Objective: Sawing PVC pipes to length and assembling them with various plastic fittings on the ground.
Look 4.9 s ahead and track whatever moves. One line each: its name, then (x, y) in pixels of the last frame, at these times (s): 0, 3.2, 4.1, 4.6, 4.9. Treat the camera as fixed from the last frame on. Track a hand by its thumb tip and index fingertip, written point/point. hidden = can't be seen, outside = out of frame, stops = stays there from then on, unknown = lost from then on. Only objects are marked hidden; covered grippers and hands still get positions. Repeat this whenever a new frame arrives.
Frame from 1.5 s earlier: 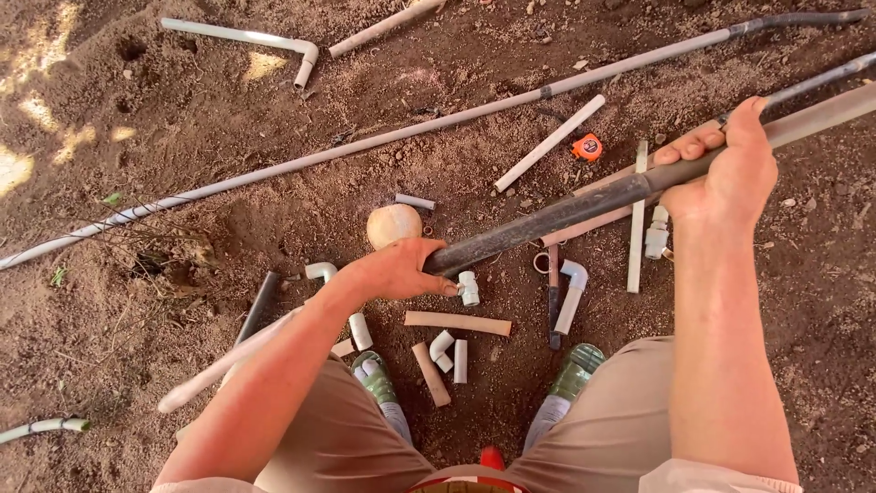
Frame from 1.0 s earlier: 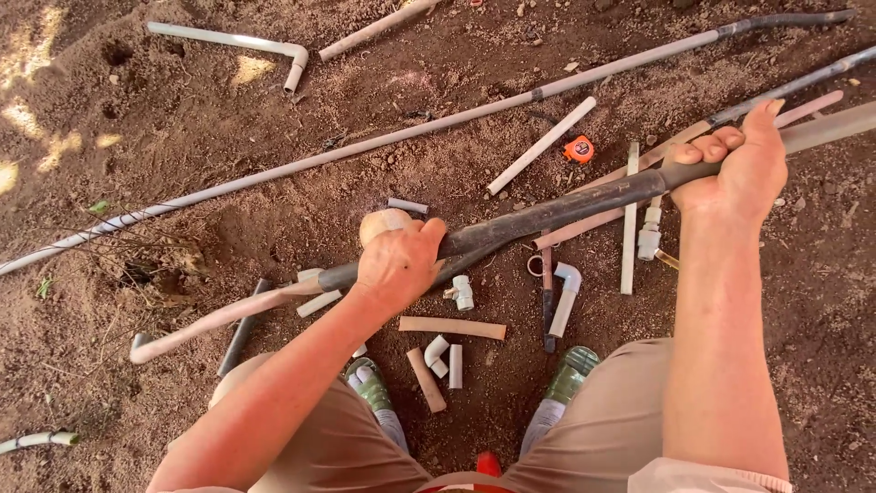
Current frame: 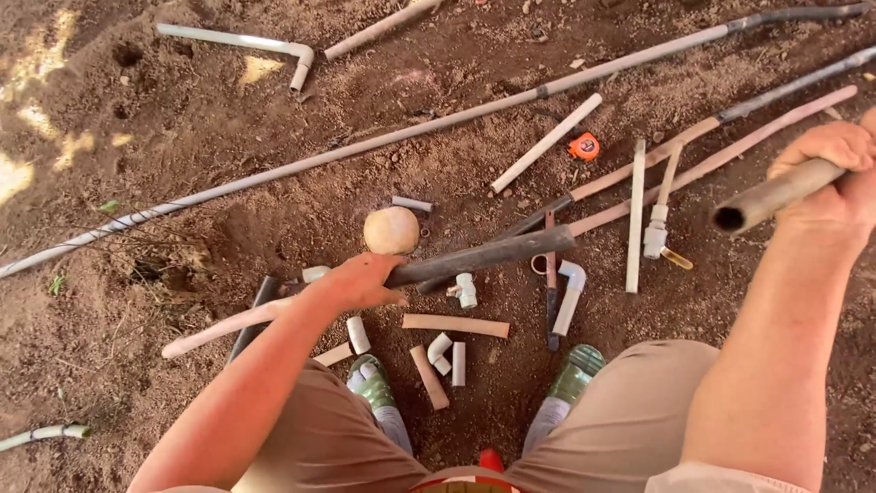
pinkish pipe with black sleeve and grey elbow: (376, 279) (398, 259) (361, 301) (386, 243) (366, 235)
long grey-beige pipe: (814, 174) hidden hidden hidden (846, 126)
left hand: (399, 302)/(400, 281) (476, 136)/(474, 103) (403, 283)/(393, 268) (412, 246)/(395, 246) (393, 249)/(376, 238)

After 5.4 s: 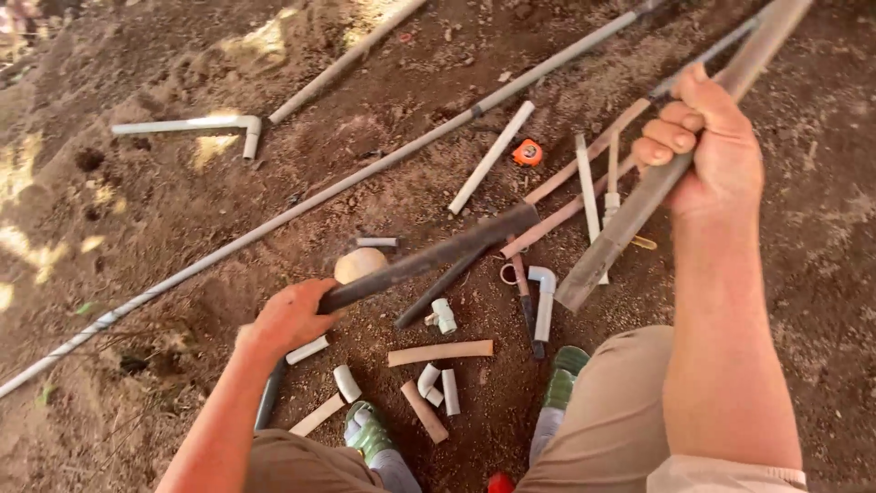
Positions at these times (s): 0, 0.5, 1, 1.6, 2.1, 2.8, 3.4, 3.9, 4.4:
pinkish pipe with black sleeve and grey elbow: (326, 301) (326, 306) (324, 304) (331, 311) (337, 304) (369, 295) (381, 290) (392, 313) (417, 295)
long grey-beige pipe: (739, 75) (802, 72) (806, 80) (793, 69) (754, 71) (683, 57) (644, 57) (736, 69) (736, 59)
left hand: (337, 314)/(336, 304) (342, 317)/(341, 304) (340, 320)/(342, 307) (347, 328)/(351, 313) (351, 320)/(352, 308) (378, 313)/(379, 292) (396, 305)/(386, 293) (383, 351)/(383, 323) (405, 322)/(386, 313)
right hand: (690, 66)/(700, 77) (762, 37)/(764, 58) (753, 59)/(762, 74) (734, 52)/(741, 63) (668, 56)/(675, 76) (554, 99)/(547, 123) (574, 100)/(555, 104) (704, 76)/(679, 87) (728, 81)/(713, 90)

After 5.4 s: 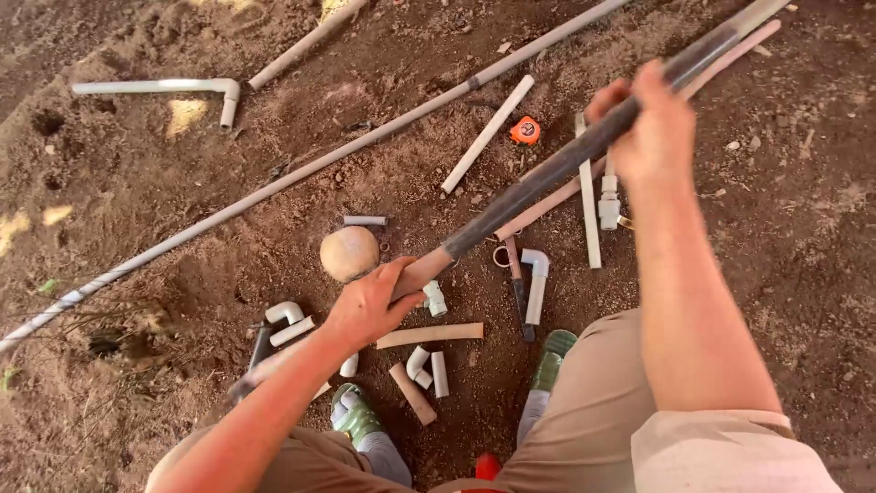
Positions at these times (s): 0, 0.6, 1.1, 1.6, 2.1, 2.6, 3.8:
pinkish pipe with black sleeve and grey elbow: (427, 267) (437, 273) (395, 289) (426, 303) (435, 316) (459, 324) (394, 252)
long grey-beige pipe: (760, 14) (700, 5) (690, 100) (704, 104) (709, 75) (738, 35) (661, 66)
left hand: (418, 299)/(407, 260) (421, 302)/(420, 259) (385, 296)/(385, 283) (402, 308)/(413, 278) (399, 326)/(406, 293) (421, 357)/(425, 328) (351, 285)/(348, 280)
right hand: (637, 69)/(656, 63) (617, 73)/(630, 80) (574, 118)/(596, 123) (618, 120)/(631, 150) (645, 110)/(651, 113) (692, 57)/(687, 61) (579, 122)/(592, 110)

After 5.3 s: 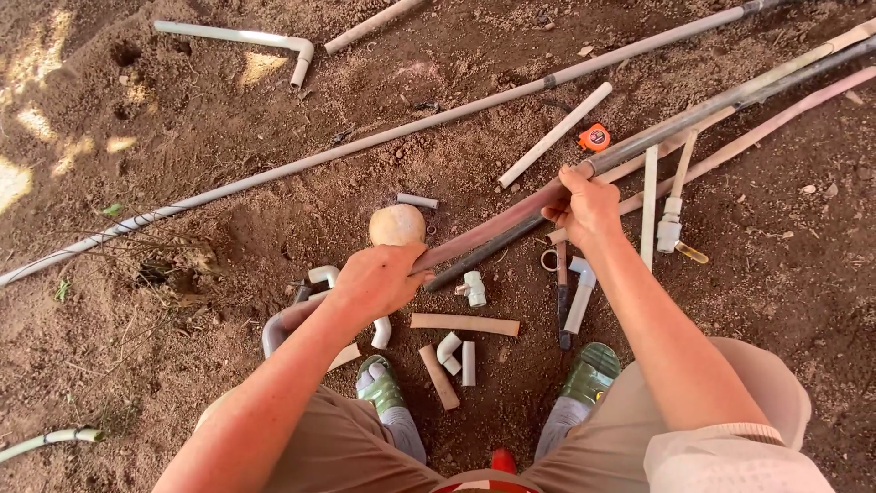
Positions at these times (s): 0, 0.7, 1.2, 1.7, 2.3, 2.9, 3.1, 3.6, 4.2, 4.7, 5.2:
long grey-beige pipe: (766, 79) (831, 57) (859, 46) outside outside outside outside (864, 31) outside outside outside
left hand: (424, 275)/(413, 269) (440, 267)/(416, 262) (418, 254)/(408, 261) (421, 252)/(412, 267) (422, 253)/(411, 271) (445, 266)/(426, 268) (446, 264)/(426, 266) (446, 259)/(431, 261) (448, 265)/(430, 266) (456, 271)/(439, 265) (447, 262)/(428, 260)
right hand: (568, 164)/(562, 183) (546, 168)/(544, 190) (530, 174)/(530, 195) (525, 177)/(532, 190) (497, 199)/(500, 211) (564, 73)/outside outside (497, 206)/(495, 226) (464, 237)/(466, 247) (520, 126)/(564, 64) outside

